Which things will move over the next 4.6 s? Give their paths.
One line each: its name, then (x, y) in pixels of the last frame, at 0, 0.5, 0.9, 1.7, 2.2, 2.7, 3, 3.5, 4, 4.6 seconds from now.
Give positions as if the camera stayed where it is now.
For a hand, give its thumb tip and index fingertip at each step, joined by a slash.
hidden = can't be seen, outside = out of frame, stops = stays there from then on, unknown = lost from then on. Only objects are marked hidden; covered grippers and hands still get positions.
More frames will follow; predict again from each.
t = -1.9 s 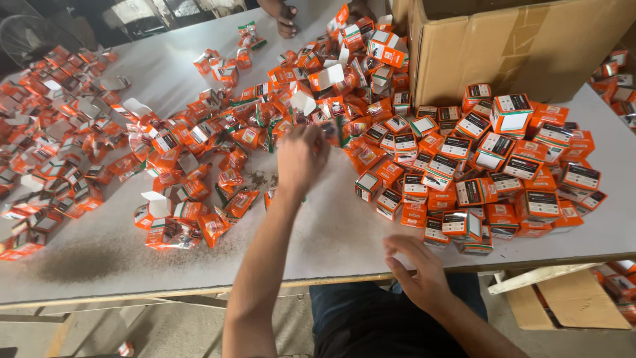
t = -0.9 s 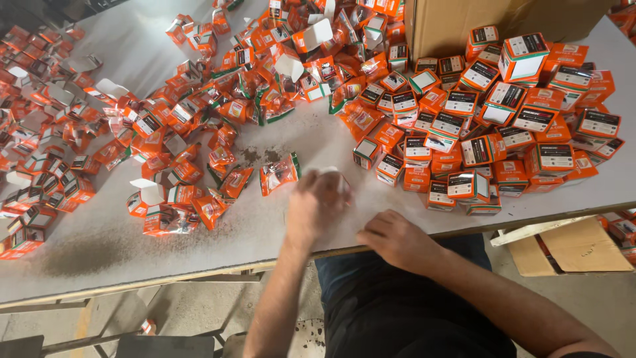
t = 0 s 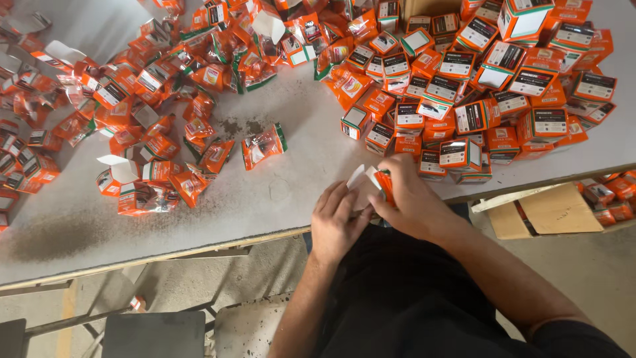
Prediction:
orange plastic packet: (384, 185) (370, 189) (367, 190) (368, 180) (375, 181) hidden hidden hidden hidden hidden
small orange carton: (362, 191) (364, 187) (364, 189) (367, 180) (374, 180) (373, 186) (371, 187) (370, 191) (356, 116) hidden
orange plastic packet: (349, 87) (349, 87) (349, 87) (349, 87) (349, 87) (349, 87) (349, 87) (349, 87) (349, 87) (319, 98)
left hand: (371, 210)/(357, 190) (372, 205)/(360, 171) (376, 202)/(361, 173) (373, 200)/(356, 183) (371, 201)/(371, 181) (376, 206)/(361, 192) (375, 203)/(351, 184) (375, 202)/(364, 190) (358, 136)/(349, 120) (314, 108)/(313, 95)
right hand: (374, 196)/(381, 169) (377, 201)/(366, 186) (376, 192)/(372, 180) (374, 193)/(368, 176) (398, 193)/(398, 168) (379, 192)/(381, 167) (375, 196)/(372, 179) (377, 198)/(377, 190) (386, 196)/(383, 179) (383, 192)/(384, 179)

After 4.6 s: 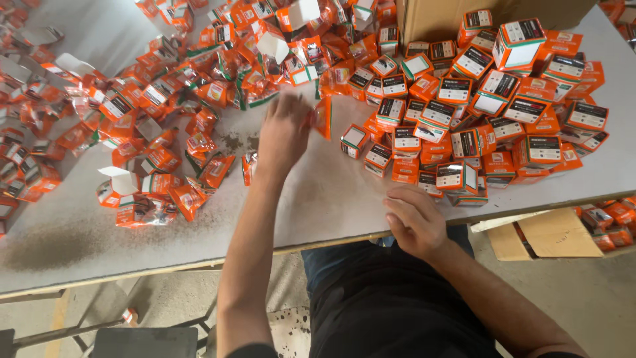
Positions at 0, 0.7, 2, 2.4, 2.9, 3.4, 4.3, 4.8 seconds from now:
orange plastic packet: (320, 116) (351, 214) hidden (362, 200) hidden hidden hidden (352, 206)
small orange carton: (302, 72) (305, 69) (275, 112) (341, 201) (335, 200) (348, 201) stops
left hand: (315, 126)/(314, 113) (309, 73)/(298, 49) (281, 98)/(278, 101) (348, 213)/(335, 191) (342, 212)/(343, 193) (353, 209)/(333, 208) (364, 215)/(346, 185) (358, 215)/(347, 188)
right hand: (381, 211)/(382, 198) (337, 214)/(343, 192) (347, 219)/(332, 203) (349, 205)/(349, 182) (354, 204)/(352, 180) (364, 194)/(366, 187) (354, 205)/(352, 188) (361, 221)/(351, 192)

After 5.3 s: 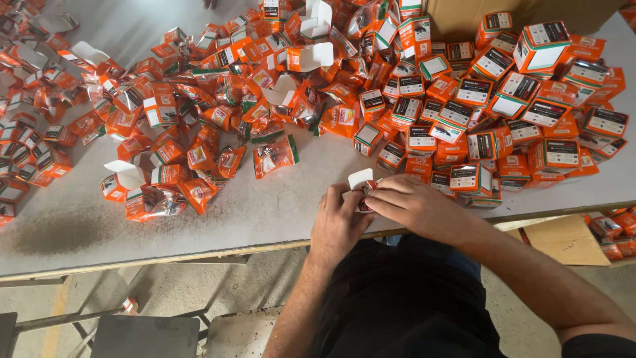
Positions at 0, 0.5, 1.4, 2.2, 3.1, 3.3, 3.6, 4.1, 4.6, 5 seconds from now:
small orange carton: (362, 196) (365, 192) (369, 188) (365, 192) (368, 200) (367, 199) (364, 201) (432, 95) stops
left hand: (372, 217)/(360, 193) (368, 216)/(348, 195) (363, 212)/(361, 197) (367, 213)/(363, 195) (367, 216)/(348, 195) (370, 215)/(354, 198) (364, 217)/(361, 210) (424, 74)/(428, 60) (367, 39)/(378, 6) (268, 169)/(224, 142)
right hand: (385, 216)/(368, 200) (366, 204)/(368, 197) (367, 200)/(374, 178) (376, 205)/(368, 196) (370, 215)/(367, 197) (370, 213)/(367, 201) (374, 218)/(367, 200) (377, 225)/(378, 207) (358, 214)/(356, 200) (306, 144)/(308, 127)

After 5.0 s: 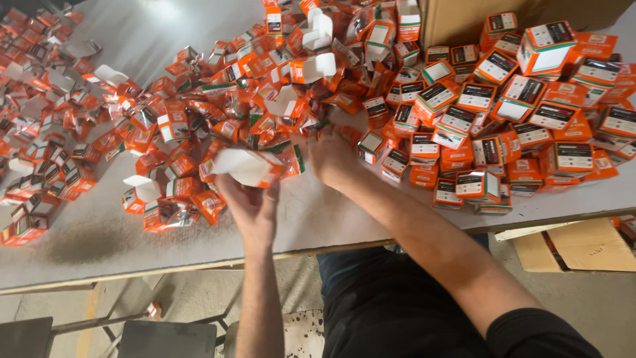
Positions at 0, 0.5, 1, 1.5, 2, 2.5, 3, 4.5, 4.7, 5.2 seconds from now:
small orange carton: (246, 167) (317, 189) (372, 222) (372, 218) (370, 208) (368, 206) (373, 205) (377, 208) (375, 212) (373, 212)
orange plastic packet: (343, 135) (363, 243) (401, 214) (393, 205) (404, 201) (388, 208) (373, 214) hidden hidden hidden
left hand: (275, 179)/(233, 154) (328, 213)/(299, 186) (368, 239)/(360, 213) (353, 232)/(355, 221) (375, 230)/(357, 202) (379, 227)/(365, 198) (384, 225)/(368, 199) (380, 227)/(366, 214) (377, 228)/(357, 211) (373, 232)/(371, 217)
right hand: (315, 151)/(316, 134) (356, 258)/(355, 228) (384, 217)/(392, 194) (385, 202)/(388, 196) (395, 214)/(398, 182) (388, 226)/(369, 207) (381, 215)/(374, 199) (383, 213)/(381, 195) (382, 226)/(375, 209) (379, 230)/(378, 217)

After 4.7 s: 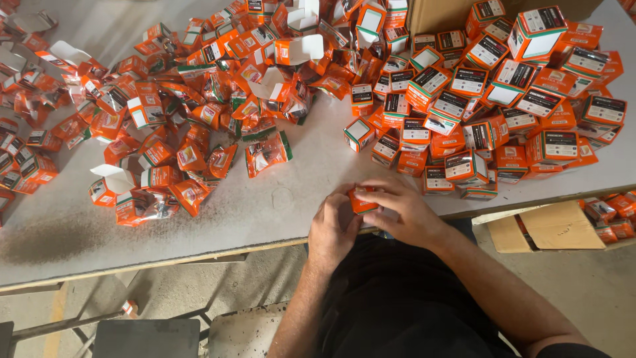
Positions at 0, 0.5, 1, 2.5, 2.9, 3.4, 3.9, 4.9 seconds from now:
small orange carton: (363, 200) (360, 199) (376, 125) hidden hidden hidden hidden hidden
small orange carton: (298, 50) (298, 50) (298, 50) (298, 50) (298, 50) (318, 120) (335, 184) (371, 192)
orange plastic packet: (331, 85) (331, 85) (331, 85) (331, 85) (327, 103) (322, 124) (349, 140) (414, 178)
pile of closed orange cartons: (487, 105) (487, 105) (484, 107) (473, 22) (467, 23) stops
left hand: (365, 216)/(345, 199) (360, 219)/(359, 205) (414, 195)/(387, 120) (474, 92)/(419, 35) (369, 70)/(345, 30) (290, 40)/(292, 23) (327, 173)/(323, 166) (383, 209)/(360, 186)
right hand: (370, 214)/(362, 197) (366, 217)/(366, 204) (465, 196)/(548, 138) (508, 61)/(552, 17) (404, 92)/(408, 78) (316, 137)/(314, 117) (383, 208)/(376, 186) (393, 185)/(401, 166)

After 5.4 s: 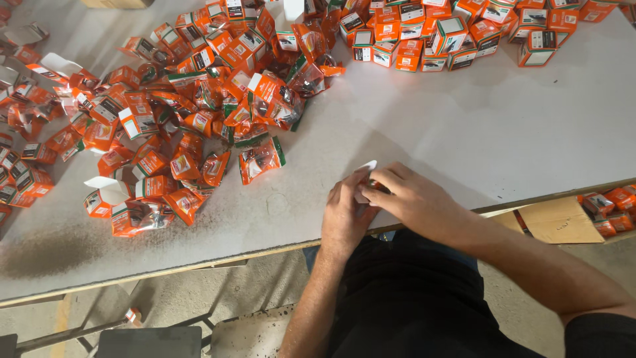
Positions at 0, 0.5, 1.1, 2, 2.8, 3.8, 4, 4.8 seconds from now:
small orange carton: (367, 191) (373, 184) (375, 182) (387, 184) (425, 91) stops
bunch of orange packets and open cartons: (245, 65) (245, 65) (245, 65) (245, 65) (270, 92) (267, 120) stops
small orange carton: hidden hidden hidden hidden hidden hidden (303, 201) (378, 200)
orange plastic packet: hidden hidden hidden hidden hidden (357, 74) (371, 117) (404, 196)
left hand: (382, 206)/(364, 172) (382, 205)/(366, 181) (375, 209)/(377, 193) (367, 207)/(369, 190) (262, 43)/(243, 28) (304, 201)/(302, 180) (328, 210)/(295, 200) (371, 226)/(370, 197)
right hand: (386, 205)/(370, 192) (384, 204)/(376, 179) (388, 197)/(381, 184) (412, 193)/(399, 178) (250, 48)/(257, 24) (357, 82)/(357, 66) (381, 131)/(376, 123) (385, 193)/(393, 177)

